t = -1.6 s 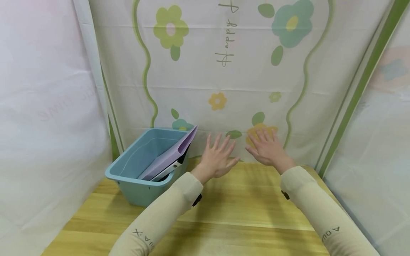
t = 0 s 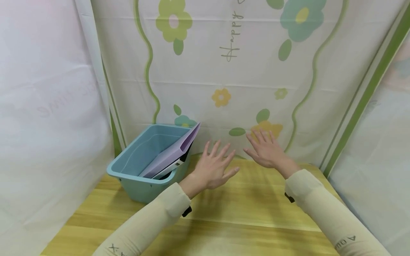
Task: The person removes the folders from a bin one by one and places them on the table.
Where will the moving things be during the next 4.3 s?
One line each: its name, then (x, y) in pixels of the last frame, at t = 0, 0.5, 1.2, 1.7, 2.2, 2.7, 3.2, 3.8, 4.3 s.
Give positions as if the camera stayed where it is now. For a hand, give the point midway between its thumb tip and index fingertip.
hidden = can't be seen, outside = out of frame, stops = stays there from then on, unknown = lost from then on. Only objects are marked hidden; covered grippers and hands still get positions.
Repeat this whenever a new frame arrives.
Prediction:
left hand: (238, 161) (234, 162) (230, 167) (227, 168) (223, 168) (218, 171) (215, 174) (201, 172) (188, 170)

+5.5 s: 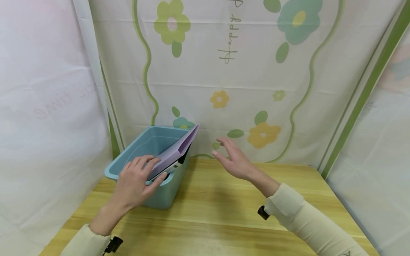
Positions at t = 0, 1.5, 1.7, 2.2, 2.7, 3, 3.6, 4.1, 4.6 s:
left hand: (161, 170) (150, 177) (149, 178) (147, 180) (147, 181) (146, 182) (146, 182) (145, 184) (143, 186)
right hand: (214, 146) (201, 147) (199, 147) (196, 147) (192, 146) (190, 147) (186, 147) (183, 144) (179, 140)

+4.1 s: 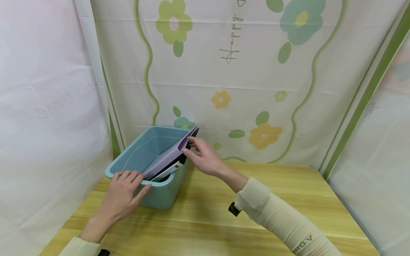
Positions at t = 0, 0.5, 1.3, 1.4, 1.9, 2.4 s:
light purple folder: (170, 154) (168, 153) (164, 152) (164, 152) (161, 151) (159, 151)
right hand: (184, 144) (180, 140) (172, 139) (172, 138) (167, 140) (165, 137)

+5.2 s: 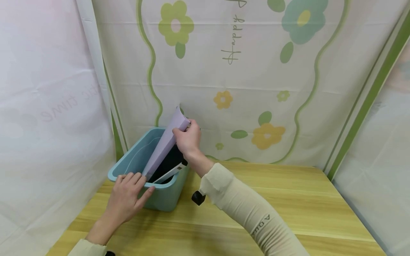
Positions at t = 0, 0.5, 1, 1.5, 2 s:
light purple folder: (164, 145) (167, 143) (172, 142) (175, 140) (177, 138)
right hand: (178, 126) (182, 125) (193, 121) (199, 118) (203, 115)

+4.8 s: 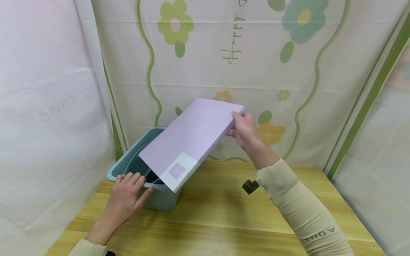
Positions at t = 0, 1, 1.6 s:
light purple folder: (192, 139) (201, 140) (207, 141)
right hand: (233, 110) (242, 110) (248, 111)

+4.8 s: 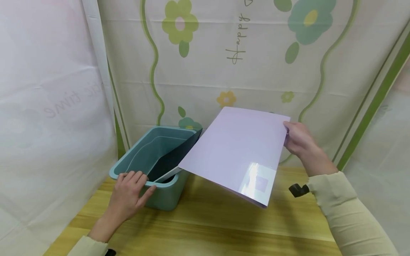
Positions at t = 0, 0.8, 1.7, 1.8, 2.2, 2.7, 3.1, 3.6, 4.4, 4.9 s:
light purple folder: (240, 150) (246, 152) (252, 156) (253, 157) (251, 159) (249, 165) (245, 171) (238, 174) (234, 179) (229, 182)
right hand: (283, 121) (286, 122) (292, 126) (292, 126) (291, 128) (286, 134) (281, 139) (273, 142) (267, 148) (262, 150)

